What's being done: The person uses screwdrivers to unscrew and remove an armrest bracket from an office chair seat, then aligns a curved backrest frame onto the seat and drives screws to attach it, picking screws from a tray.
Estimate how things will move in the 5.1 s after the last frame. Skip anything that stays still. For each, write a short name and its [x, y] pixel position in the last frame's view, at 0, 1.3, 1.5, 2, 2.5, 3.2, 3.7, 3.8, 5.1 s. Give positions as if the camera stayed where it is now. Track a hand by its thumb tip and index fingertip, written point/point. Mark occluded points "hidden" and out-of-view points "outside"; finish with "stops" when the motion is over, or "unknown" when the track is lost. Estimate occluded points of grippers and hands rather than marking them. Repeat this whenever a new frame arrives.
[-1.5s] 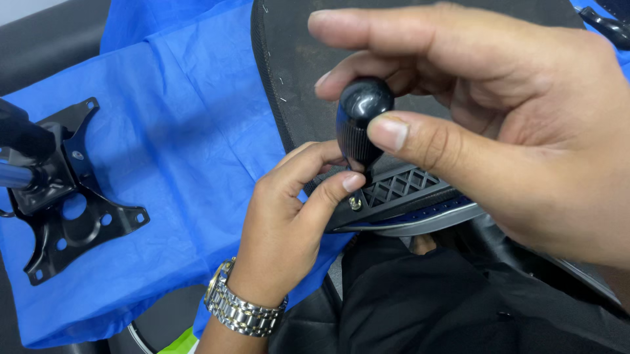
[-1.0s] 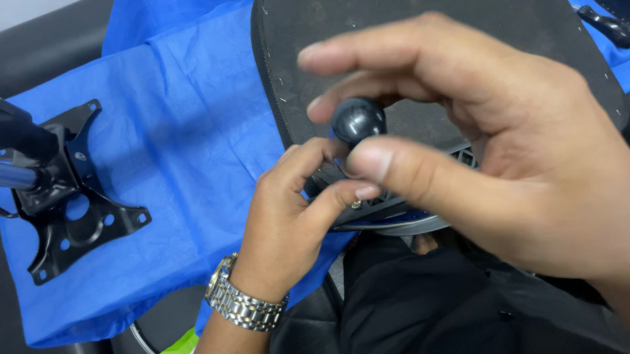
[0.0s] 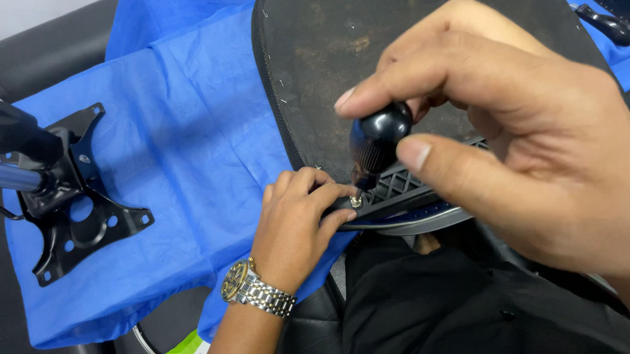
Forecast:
black-handled screwdriver: [376, 146] [362, 164] [361, 156] [359, 181] [368, 166] [361, 141] [361, 148] [363, 142] [372, 140]
brass screw: [355, 201] [354, 204] [353, 204] hidden hidden [363, 207] [373, 212] [371, 211] [371, 218]
black plastic armrest: [418, 197] [433, 185] [440, 182] [435, 185] [424, 185] [434, 213] stops
left hand: [353, 215]/[352, 195] [344, 211]/[342, 198] [350, 214]/[341, 204] [344, 209]/[346, 196] [345, 205]/[346, 191] [338, 176]/[356, 143] [364, 187]/[349, 127] [351, 179]/[351, 139] [389, 193]/[365, 133]
right hand: [393, 188]/[363, 129] [360, 212]/[338, 139] [362, 187]/[339, 137] [361, 214]/[327, 153] [341, 216]/[302, 121] [373, 174]/[367, 95] [379, 177]/[358, 111] [389, 154]/[366, 100] [368, 174]/[321, 116]

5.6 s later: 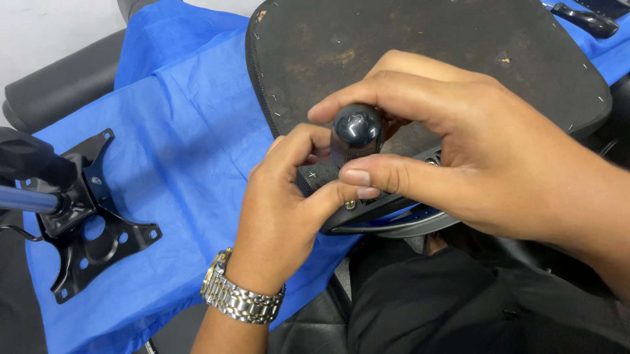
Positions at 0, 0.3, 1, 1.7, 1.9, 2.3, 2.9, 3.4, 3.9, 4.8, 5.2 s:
black-handled screwdriver: [355, 140] [357, 143] [356, 129] [372, 145] [369, 124] [374, 138] [385, 157] [409, 159] [381, 145] [374, 163] [379, 164]
brass screw: [350, 204] [355, 201] [344, 201] [351, 189] [357, 187] [372, 181] [382, 189] [392, 196] [365, 201] [355, 206] [358, 208]
black plastic armrest: [404, 205] [403, 207] [404, 198] [405, 211] [419, 182] [431, 181] [456, 209] [427, 189] [428, 186] [421, 192] [435, 197]
left hand: [367, 188]/[339, 156] [340, 214]/[339, 189] [346, 210]/[342, 195] [363, 202]/[346, 191] [367, 197]/[354, 183] [366, 198]/[348, 181] [373, 205]/[338, 178] [373, 205]/[348, 181] [372, 200]/[359, 183] stops
right hand: [350, 182]/[322, 119] [359, 173]/[322, 120] [364, 145]/[315, 60] [359, 170]/[325, 133] [381, 142]/[373, 111] [386, 168]/[371, 122] [412, 181]/[389, 122] [409, 183]/[393, 139] [386, 166]/[370, 117] [379, 192]/[362, 143] [371, 192]/[368, 136]

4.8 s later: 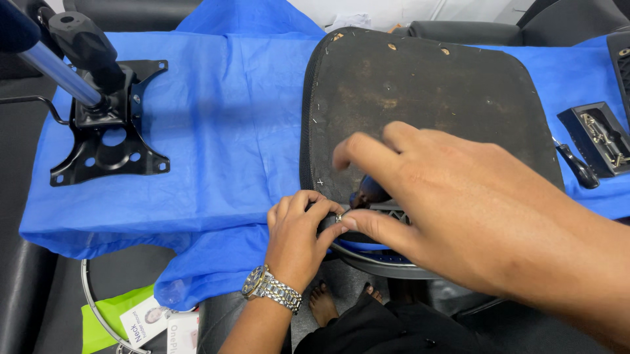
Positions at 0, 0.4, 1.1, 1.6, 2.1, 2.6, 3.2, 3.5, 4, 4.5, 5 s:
black-handled screwdriver: [369, 193] [373, 193] [370, 194] [379, 188] [379, 191] [412, 127] [412, 162] [403, 167] stops
brass screw: [339, 217] [343, 219] [341, 220] [341, 216] hidden hidden [373, 198] hidden hidden hidden hidden
black plastic armrest: [384, 241] [392, 250] [376, 231] [399, 238] [399, 239] [410, 236] [415, 243] [415, 243] [423, 255] [426, 246] [426, 245]
left hand: [347, 227]/[340, 211] [346, 228]/[339, 209] [347, 227]/[343, 209] [343, 224]/[343, 205] [352, 218]/[338, 210] [350, 213]/[329, 220] [371, 193]/[370, 220] [427, 183]/[424, 215] [440, 234]/[431, 231] [444, 227]/[441, 223] [442, 227]/[439, 223]
right hand: [364, 215]/[368, 173] [360, 210]/[377, 169] [355, 217]/[356, 175] [377, 209]/[396, 173] [368, 205]/[383, 171] [443, 114]/[442, 116] [435, 195]/[430, 172] [428, 202]/[420, 199] [578, 184]/[567, 189] [509, 162]/[501, 160] [444, 190]/[444, 171]

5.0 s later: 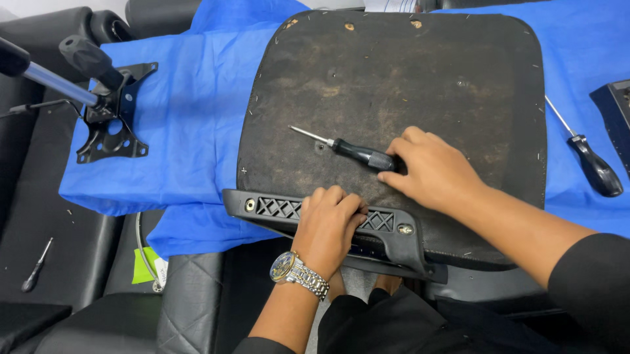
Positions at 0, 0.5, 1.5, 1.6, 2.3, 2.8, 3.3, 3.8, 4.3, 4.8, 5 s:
black-handled screwdriver: [346, 149] [398, 169] [307, 224] [301, 227] [274, 238] [245, 252] [255, 241] [246, 234] [283, 231] [286, 233] [287, 236]
brass screw: hidden hidden [300, 228] [298, 229] [295, 230] [274, 242] [284, 234] [273, 231] [299, 226] stops
black plastic armrest: [354, 233] [337, 230] [318, 236] stops
left hand: [364, 216]/[363, 212] [347, 203]/[334, 207] [301, 240]/[309, 219] [300, 238]/[311, 220] [303, 231]/[313, 212] [307, 235]/[315, 217] [306, 236]/[316, 210] stops
right hand: [382, 177]/[392, 155] [464, 138]/[448, 143] [318, 215]/[338, 197] [305, 221]/[328, 201] [286, 258]/[286, 241] [238, 258]/[249, 228] [250, 253]/[256, 214] [259, 232]/[247, 185] [293, 234]/[321, 202] [303, 228]/[333, 203] [303, 233]/[338, 214]

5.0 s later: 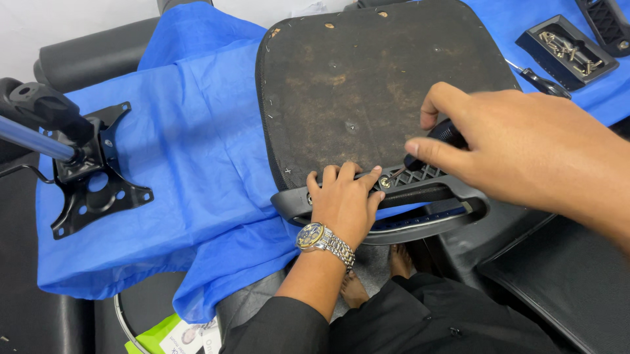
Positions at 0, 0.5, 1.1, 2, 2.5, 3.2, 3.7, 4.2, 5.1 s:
black-handled screwdriver: [417, 159] [416, 157] [417, 157] [415, 153] [416, 153] [417, 150] [413, 153] [419, 156] [461, 131]
left hand: [381, 196]/[379, 172] [381, 195]/[379, 170] [380, 195]/[378, 170] [372, 194]/[377, 168] [375, 197]/[377, 168] [387, 191]/[381, 176] [371, 183]/[376, 175] [381, 185]/[378, 178] [371, 181]/[365, 175]
right hand: [431, 150]/[445, 127] [429, 142]/[430, 108] [433, 146]/[437, 119] [422, 138]/[445, 106] [420, 134]/[430, 92] [437, 135]/[449, 114] [425, 148]/[430, 113] [431, 145]/[433, 122] [478, 116]/[482, 102]

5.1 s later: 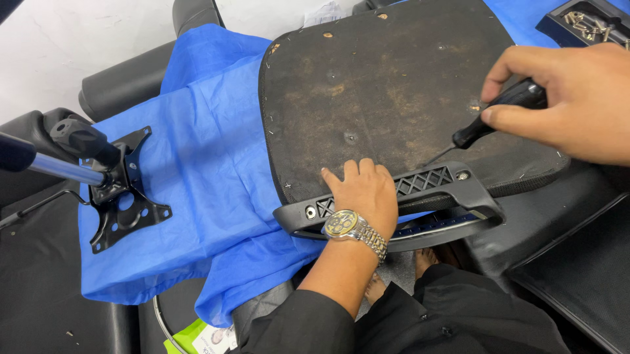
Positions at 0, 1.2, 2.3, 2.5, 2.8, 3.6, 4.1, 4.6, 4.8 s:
black-handled screwdriver: [472, 133] [432, 159] [416, 167] [418, 171] [414, 174] [411, 172] [422, 163] [411, 176] [413, 173]
left hand: [381, 187]/[376, 181] [378, 187]/[376, 180] [383, 192]/[382, 186] [385, 192]/[382, 186] [384, 192]/[380, 185] [385, 193]/[377, 185] [385, 193]/[376, 185] [383, 189]/[379, 184] [389, 199]/[384, 191]
right hand: [490, 117]/[497, 99] [442, 168]/[427, 133] [422, 169]/[421, 134] [437, 164]/[446, 142] [442, 162]/[451, 150] [417, 180]/[418, 149] [416, 189]/[433, 155] [418, 196]/[414, 159] [411, 190]/[427, 159]

